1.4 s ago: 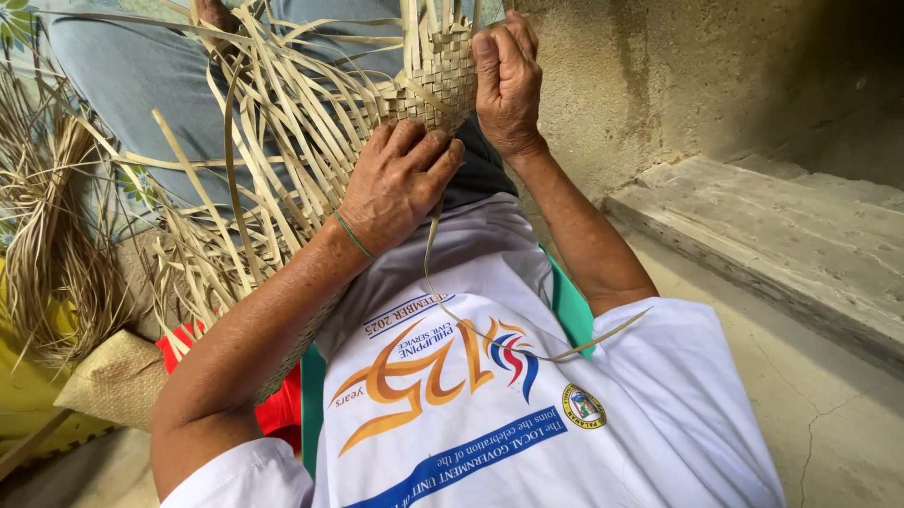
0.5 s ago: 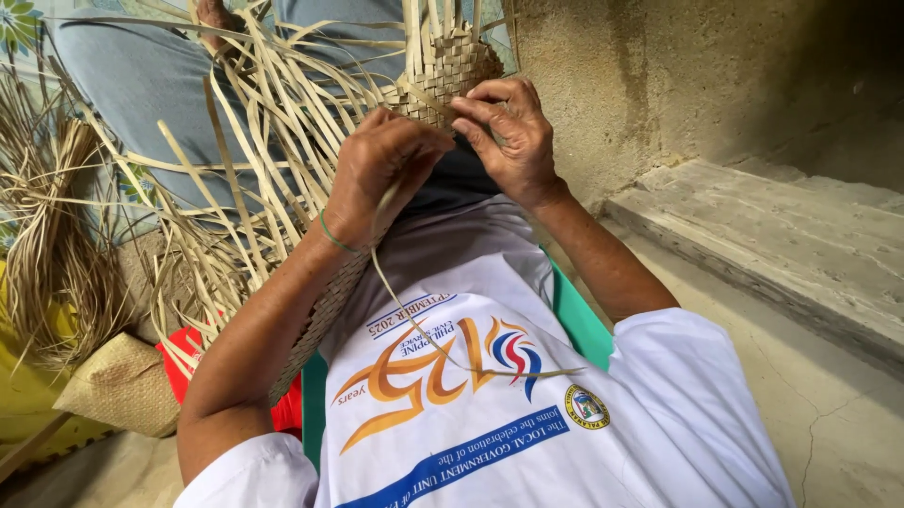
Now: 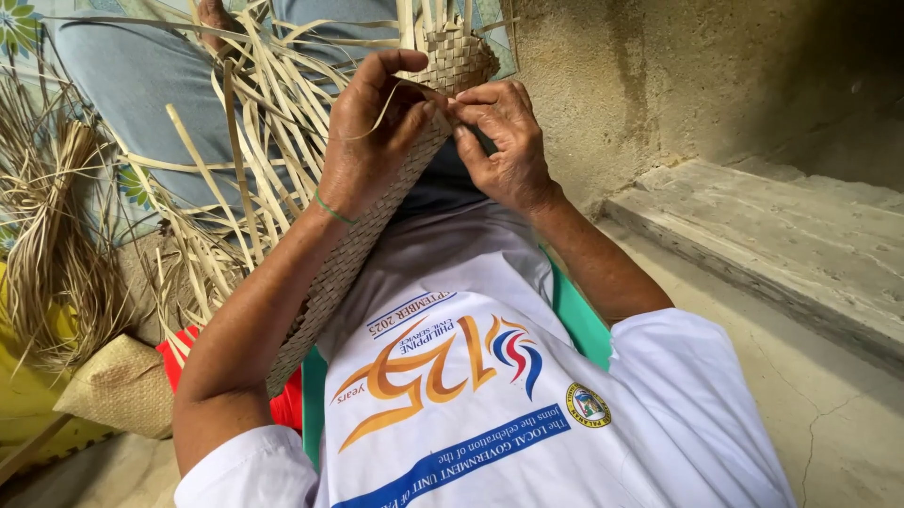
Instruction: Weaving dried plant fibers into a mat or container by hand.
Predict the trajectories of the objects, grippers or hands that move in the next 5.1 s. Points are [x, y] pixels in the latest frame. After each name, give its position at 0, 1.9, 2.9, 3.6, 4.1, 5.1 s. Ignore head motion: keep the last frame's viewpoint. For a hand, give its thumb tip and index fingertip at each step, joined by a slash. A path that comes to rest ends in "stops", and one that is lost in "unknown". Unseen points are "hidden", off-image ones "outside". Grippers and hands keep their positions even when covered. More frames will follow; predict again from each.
partly woven straw basket: [346, 233] [329, 206] [314, 206] [330, 210] [340, 209] [332, 215]
left hand: [431, 113]/[421, 61] outside [402, 150]/[418, 110] [407, 74]/[398, 65] [407, 83]/[404, 74] [402, 68]/[394, 78]
right hand: [459, 127]/[452, 110] [433, 118]/[437, 111] [417, 103]/[490, 17] [422, 113]/[458, 7] [441, 111]/[464, 97] [446, 108]/[458, 90]

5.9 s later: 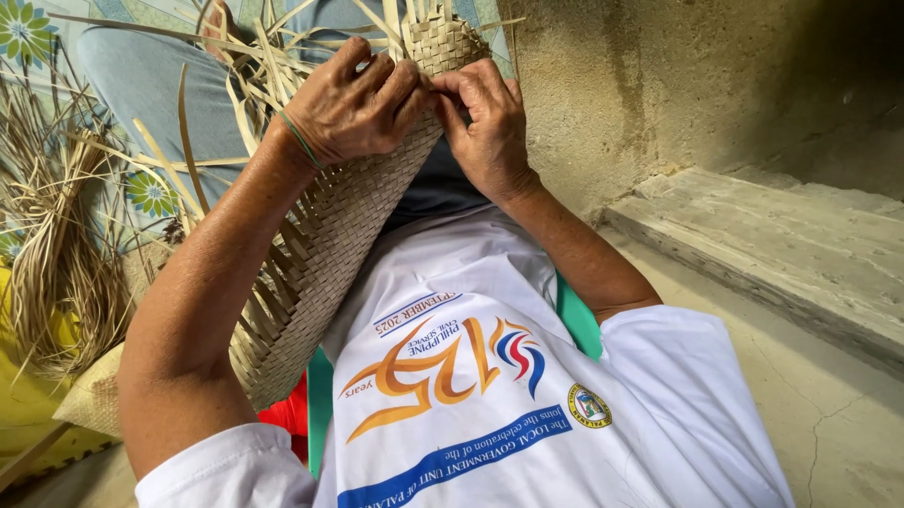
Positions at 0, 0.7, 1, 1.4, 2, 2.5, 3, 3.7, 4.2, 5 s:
partly woven straw basket: [336, 212] [333, 215] [333, 216] [335, 220] [332, 223] [334, 225] [334, 197] [340, 190] [335, 164] [346, 168]
left hand: [415, 71]/[411, 77] [404, 96]/[418, 91] [406, 102]/[419, 97] [414, 86]/[420, 107] [422, 101]/[421, 113] [432, 125]/[450, 102] [346, 84]/[348, 91] [374, 57]/[374, 57] [495, 131]/[483, 130] [633, 163]/[642, 114]
right hand: [428, 97]/[432, 85] [433, 105]/[437, 104] [441, 100]/[439, 108] [442, 104]/[439, 109] [442, 59]/[449, 45] [446, 52]/[458, 50] [452, 65]/[455, 54] [460, 72]/[456, 59] [447, 62]/[452, 51] [455, 64]/[459, 55]

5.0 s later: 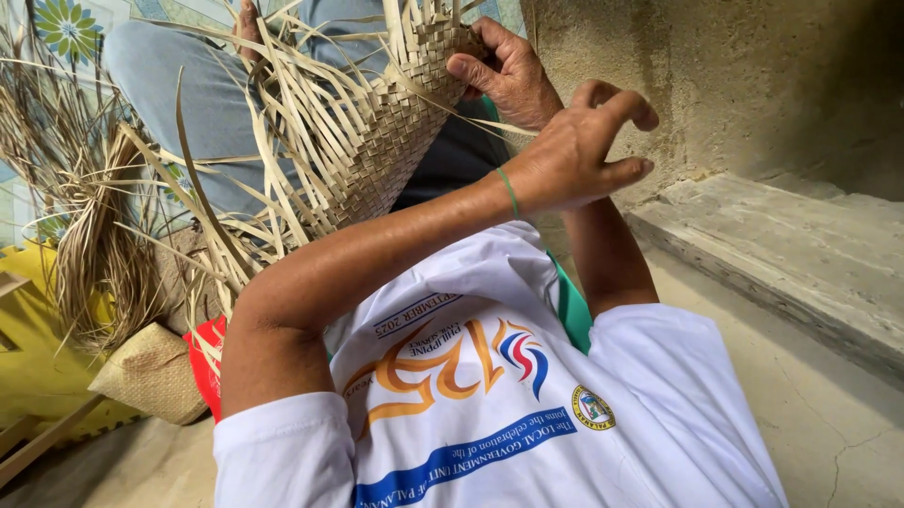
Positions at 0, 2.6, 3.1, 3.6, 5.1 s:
partly woven straw basket: [346, 169] [117, 83] [243, 128] [315, 154] [252, 224]
left hand: [635, 169]/[645, 120] [42, 167]/[41, 149] unknown

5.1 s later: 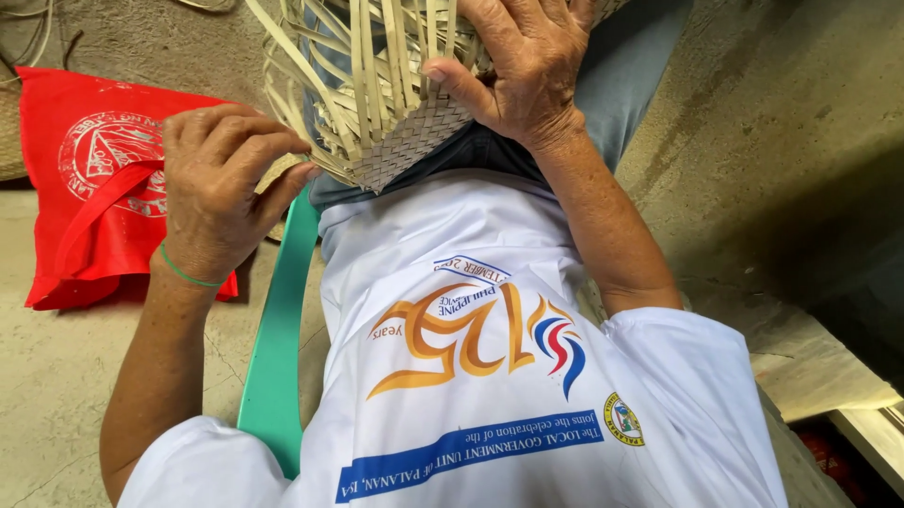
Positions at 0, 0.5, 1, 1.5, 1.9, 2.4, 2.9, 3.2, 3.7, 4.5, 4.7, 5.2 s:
partly woven straw basket: [421, 78] [419, 79] [425, 79] [427, 82] [430, 83] [433, 83] [434, 85] [434, 86] [438, 86] [438, 90] [436, 89] [452, 71]
left hand: [323, 164]/[302, 145] [298, 157]/[311, 159] [298, 155]/[297, 140] [324, 183]/[322, 181] [333, 184]/[338, 172] [344, 169]/[346, 180] [328, 178]/[334, 176] [330, 187]/[328, 159] [323, 185]/[328, 163] [334, 188]/[329, 166] [334, 189]/[328, 174] [337, 199]/[339, 182]
right hand: [418, 67]/outside [416, 67]/outside [417, 63]/outside [419, 61]/outside [417, 60]/outside [421, 56]/outside [418, 57]/outside [420, 56]/outside [419, 57]/outside [410, 71]/outside [400, 67]/outside [382, 171]/[378, 160]

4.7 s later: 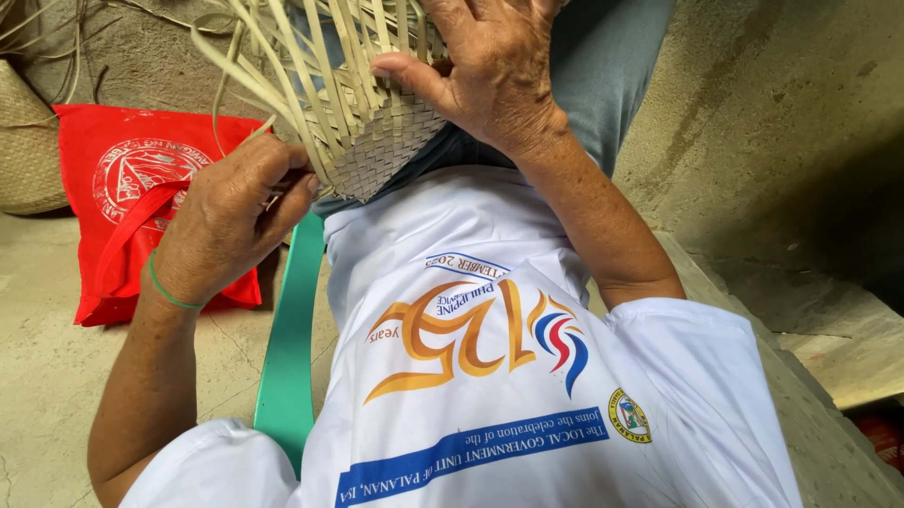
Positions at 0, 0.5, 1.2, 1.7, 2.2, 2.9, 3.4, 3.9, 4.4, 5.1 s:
partly woven straw basket: [407, 82] [416, 61] [408, 59] [403, 60] [412, 61] [409, 62] [412, 63] [412, 57] [421, 57] [425, 59]
left hand: [314, 190]/[305, 175] [317, 200]/[317, 183] [315, 189]/[312, 168] [328, 195]/[310, 184] [322, 202]/[310, 188] [309, 191]/[296, 192] [307, 182]/[309, 169] [325, 183]/[322, 166] [334, 176]/[319, 184] [353, 179]/[327, 170]
right hand: [370, 63]/outside [350, 169]/[344, 157] [319, 177]/[336, 162] [321, 164]/[318, 161] [330, 176]/[334, 171] [359, 153]/[362, 145] [362, 176]/[347, 166] [331, 175]/[332, 140] [351, 198]/[361, 196] [714, 29]/[734, 12]

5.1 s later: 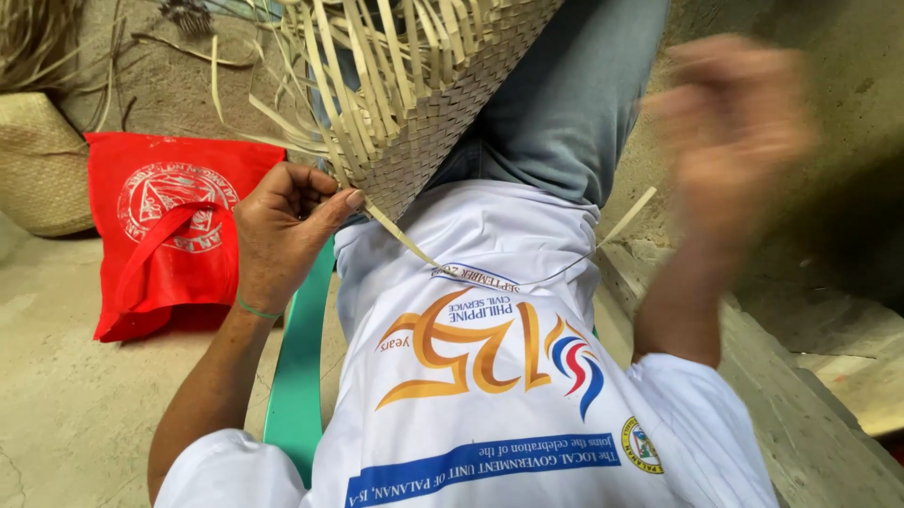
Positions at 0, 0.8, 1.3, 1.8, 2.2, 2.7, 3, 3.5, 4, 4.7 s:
partly woven straw basket: [424, 87] [417, 71] [438, 63] [459, 60] [430, 69] [416, 76] [411, 82] [417, 84] stops
left hand: [358, 197]/[333, 190] [352, 191]/[310, 170] [362, 199]/[344, 183] [375, 210]/[352, 212] [361, 206]/[332, 192] [343, 202]/[318, 199] [343, 205]/[332, 209] [346, 208]/[346, 217] [353, 209]/[355, 199] [355, 189]/[345, 190]
right hand: [683, 56]/[699, 42] [360, 188]/[351, 181] [371, 193]/[364, 184] [375, 228]/[349, 215] [396, 194]/[367, 186] [383, 200]/[352, 190] [356, 201]/[351, 193] [363, 210]/[356, 204] [344, 167]/[327, 155] [361, 179]/[357, 158]

